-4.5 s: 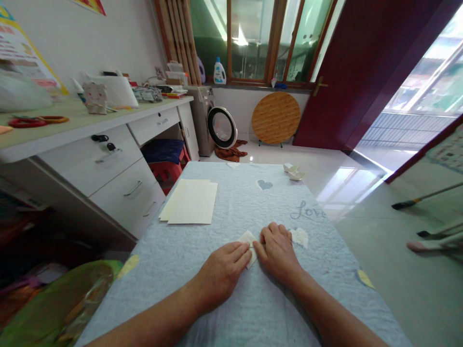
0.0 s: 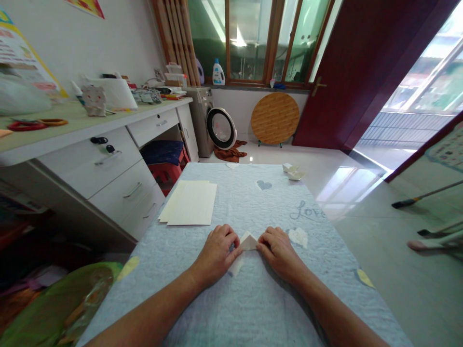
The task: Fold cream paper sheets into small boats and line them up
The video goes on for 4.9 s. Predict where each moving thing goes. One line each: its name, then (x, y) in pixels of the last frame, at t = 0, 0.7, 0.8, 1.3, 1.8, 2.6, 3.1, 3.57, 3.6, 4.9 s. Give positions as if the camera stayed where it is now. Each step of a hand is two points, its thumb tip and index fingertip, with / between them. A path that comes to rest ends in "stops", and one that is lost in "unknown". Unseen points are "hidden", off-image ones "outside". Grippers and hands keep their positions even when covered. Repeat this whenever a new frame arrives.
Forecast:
left hand: (240, 249)/(239, 249) (238, 241)/(237, 245) (238, 241)/(237, 245) (238, 242)/(236, 245) (245, 254)/(255, 248) (239, 259)/(248, 248) (232, 260)/(240, 252) (226, 260)/(233, 259) (226, 259)/(232, 260) (251, 251)/(252, 242)
right hand: (258, 244)/(259, 249) (260, 240)/(262, 246) (259, 240)/(262, 246) (259, 240)/(262, 246) (259, 239)/(262, 246) (256, 241)/(262, 245) (263, 242)/(262, 237) (268, 241)/(266, 234) (268, 241)/(267, 234) (255, 242)/(259, 241)

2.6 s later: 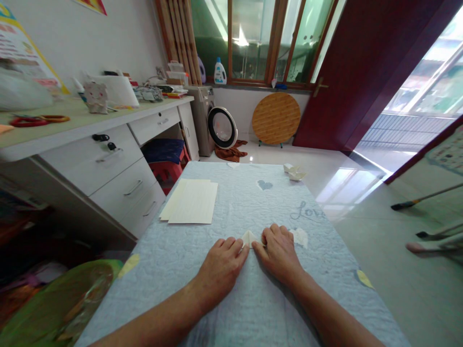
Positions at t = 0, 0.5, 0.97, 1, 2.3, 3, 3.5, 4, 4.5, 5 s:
left hand: (239, 259)/(249, 247) (232, 259)/(240, 251) (226, 259)/(233, 258) (226, 258)/(232, 259) (251, 250)/(253, 241) (244, 242)/(243, 237) (255, 265)/(253, 249) (253, 258)/(249, 240) (252, 259)/(248, 239) (248, 251)/(248, 238)
right hand: (256, 241)/(263, 244) (264, 241)/(263, 236) (268, 241)/(267, 234) (269, 241)/(267, 234) (256, 242)/(260, 241) (249, 251)/(250, 255) (249, 252)/(254, 256) (250, 254)/(250, 255) (252, 252)/(253, 254) (260, 251)/(252, 246)

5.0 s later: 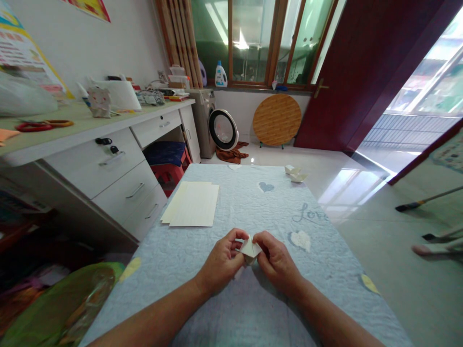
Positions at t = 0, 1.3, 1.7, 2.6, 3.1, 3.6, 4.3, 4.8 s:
left hand: (249, 255)/(250, 242) (254, 254)/(252, 256) (254, 258)/(252, 263) (255, 264)/(254, 271) (253, 250)/(245, 260) (247, 245)/(247, 250) (243, 256)/(250, 253) (248, 253)/(251, 255)
right hand: (262, 255)/(254, 250) (254, 249)/(254, 242) (255, 245)/(259, 253) (256, 248)/(258, 260) (255, 250)/(264, 260) (256, 252)/(257, 252) (258, 248)/(255, 253) (255, 259)/(253, 258)

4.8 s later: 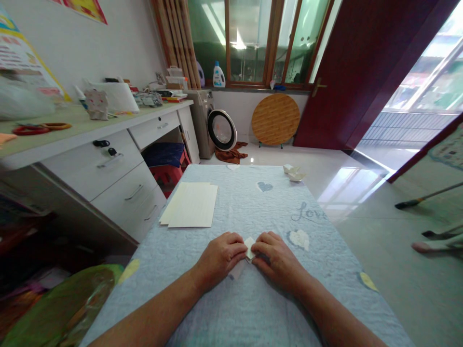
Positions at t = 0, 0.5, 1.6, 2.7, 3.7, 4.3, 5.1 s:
left hand: (247, 253)/(249, 255) (244, 252)/(246, 255) (243, 246)/(240, 249) (248, 270)/(256, 254) (243, 268)/(243, 265) (242, 261)/(243, 264) (245, 251)/(252, 252)
right hand: (254, 259)/(252, 257) (259, 250)/(257, 256) (259, 245)/(260, 250) (259, 244)/(261, 249) (263, 246)/(262, 245) (257, 250)/(259, 251) (262, 253)/(257, 253)

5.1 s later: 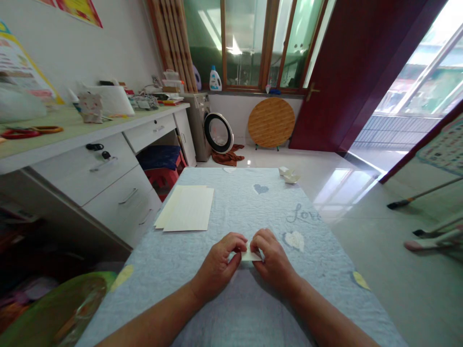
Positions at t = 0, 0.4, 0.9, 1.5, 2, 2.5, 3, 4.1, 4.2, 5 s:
left hand: (240, 253)/(247, 254) (240, 250)/(243, 255) (243, 257)/(244, 260) (243, 253)/(244, 257) (245, 247)/(242, 254) (243, 247)/(240, 252) (242, 249)/(240, 252) (242, 248)/(240, 249) (240, 249)/(240, 250) (246, 264)/(250, 258)
right hand: (258, 255)/(253, 256) (255, 248)/(251, 252) (258, 254)/(253, 258) (256, 251)/(255, 255) (256, 249)/(257, 255) (256, 247)/(257, 253) (256, 247)/(258, 251) (249, 248)/(255, 249) (250, 249)/(255, 248) (259, 247)/(255, 247)

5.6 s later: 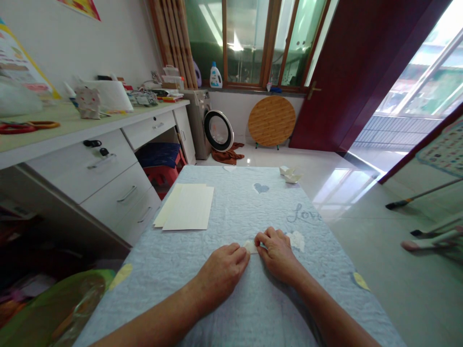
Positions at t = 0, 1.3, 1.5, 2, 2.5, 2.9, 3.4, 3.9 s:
folded cream paper: (250, 247) (249, 247) (250, 247) (248, 249) (248, 256) (247, 256) (246, 252) (245, 249)
left hand: (243, 267)/(249, 261) (235, 269)/(239, 266) (236, 262)/(239, 265) (245, 256)/(247, 249) (247, 252)/(252, 253) (245, 251)/(250, 257) (244, 250)/(247, 256) (237, 240)/(239, 244)
right hand: (260, 247)/(255, 247) (257, 245)/(256, 247) (259, 243)/(257, 247) (258, 252)/(254, 249) (253, 249)/(251, 254) stops

